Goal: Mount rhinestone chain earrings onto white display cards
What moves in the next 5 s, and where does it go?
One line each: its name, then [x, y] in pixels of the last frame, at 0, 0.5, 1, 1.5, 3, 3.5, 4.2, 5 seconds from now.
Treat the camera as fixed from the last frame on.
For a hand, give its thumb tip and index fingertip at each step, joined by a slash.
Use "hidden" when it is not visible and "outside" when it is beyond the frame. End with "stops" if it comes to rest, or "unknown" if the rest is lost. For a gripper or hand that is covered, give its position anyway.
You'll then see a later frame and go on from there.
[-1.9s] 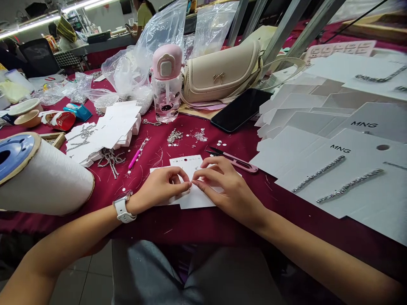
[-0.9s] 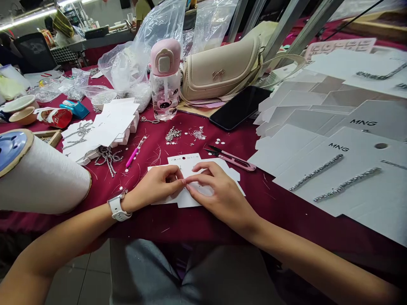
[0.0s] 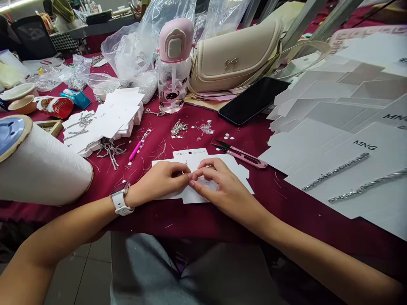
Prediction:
left hand: [192, 176]/[190, 185] [187, 177]/[184, 185] [178, 183]/[171, 187] [185, 179]/[178, 181] [182, 181]/[181, 181] [183, 182]/[184, 184] [191, 184]/[189, 183] [187, 179]/[186, 169]
right hand: [192, 181]/[190, 181] [195, 178]/[195, 183] [208, 183]/[211, 191] [193, 195]/[196, 184] [197, 184]/[195, 189] [207, 190]/[195, 186] [205, 182]/[189, 173] [192, 175]/[186, 166]

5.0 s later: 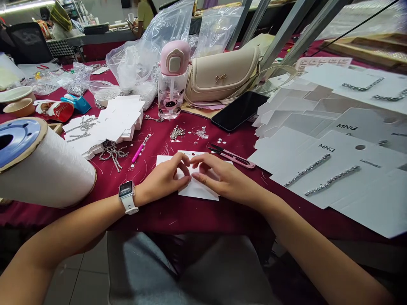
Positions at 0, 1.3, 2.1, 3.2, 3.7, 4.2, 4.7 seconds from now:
right hand: [194, 174]/[188, 166] [191, 177]/[187, 178] stops

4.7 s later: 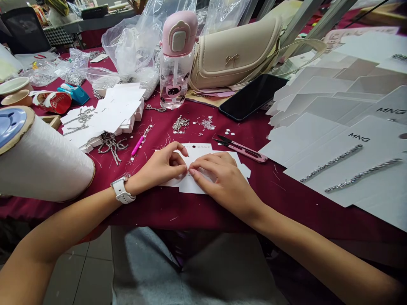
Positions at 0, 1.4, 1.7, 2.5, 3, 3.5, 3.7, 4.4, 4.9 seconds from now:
left hand: [187, 170]/[186, 157] [186, 169]/[187, 159] [186, 170]/[187, 159] [188, 173]/[191, 175] [188, 172]/[188, 175] stops

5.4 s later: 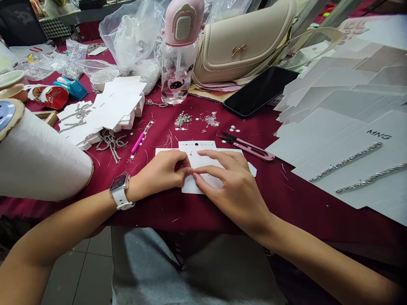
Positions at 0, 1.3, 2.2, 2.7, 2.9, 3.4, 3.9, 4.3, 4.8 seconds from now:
left hand: [186, 169]/[185, 173] [190, 169]/[188, 173] [191, 168]/[185, 173] [192, 166]/[185, 172] [190, 166]/[185, 172] [195, 171]/[188, 176] [189, 177]/[180, 177] stops
right hand: [197, 171]/[193, 173] [194, 173]/[192, 173] [192, 172]/[191, 172] [192, 172]/[190, 171] [194, 171]/[189, 171] [198, 171]/[195, 173] [201, 181]/[202, 186] [208, 187]/[214, 197] [190, 184]/[200, 174]

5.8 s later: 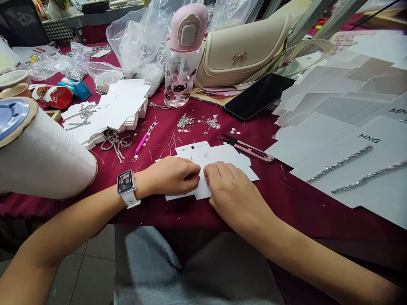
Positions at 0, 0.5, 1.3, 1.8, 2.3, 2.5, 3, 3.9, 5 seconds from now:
pink thread snips: [248, 148] [248, 148] [248, 148] [248, 148] [248, 148] [248, 148] [248, 148] [248, 148] [261, 144]
left hand: [196, 179]/[187, 184] [196, 181]/[187, 182] [194, 180]/[188, 177] [194, 180]/[187, 178] [196, 180]/[188, 178] [195, 176]/[187, 176] [191, 176]/[181, 177] [189, 174]/[180, 178] [190, 174]/[184, 177]
right hand: [222, 183]/[207, 181] [227, 189]/[209, 189] [210, 180]/[206, 185] [209, 181]/[210, 188] [206, 180]/[205, 183] [206, 180]/[205, 183] [204, 184]/[203, 189] [207, 192]/[207, 197] [251, 143]/[256, 143]

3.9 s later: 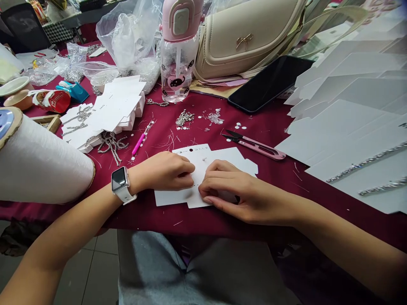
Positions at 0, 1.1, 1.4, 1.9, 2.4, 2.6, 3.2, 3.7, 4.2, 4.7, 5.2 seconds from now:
pink thread snips: [257, 145] [268, 140] [261, 153] [224, 180] [223, 179] [223, 179] [227, 174] [225, 185] [222, 186] [222, 189] [233, 182]
left hand: [186, 176]/[176, 181] [187, 176]/[182, 180] [187, 176]/[181, 180] [188, 175]/[183, 180] [189, 176]/[185, 180] [189, 175]/[185, 180] [180, 153]/[170, 161] [184, 206]/[198, 202] [183, 203]/[201, 202] [183, 203]/[201, 202] [187, 196]/[184, 195]
right hand: [205, 196]/[205, 201] [256, 139]/[261, 140] [257, 141]/[243, 156] [223, 161]/[236, 181] [222, 160]/[235, 180] [223, 160]/[235, 180] [223, 181]/[220, 169] [225, 189]/[217, 173] [223, 190]/[213, 177] [222, 192]/[215, 186] [234, 187]/[231, 177]

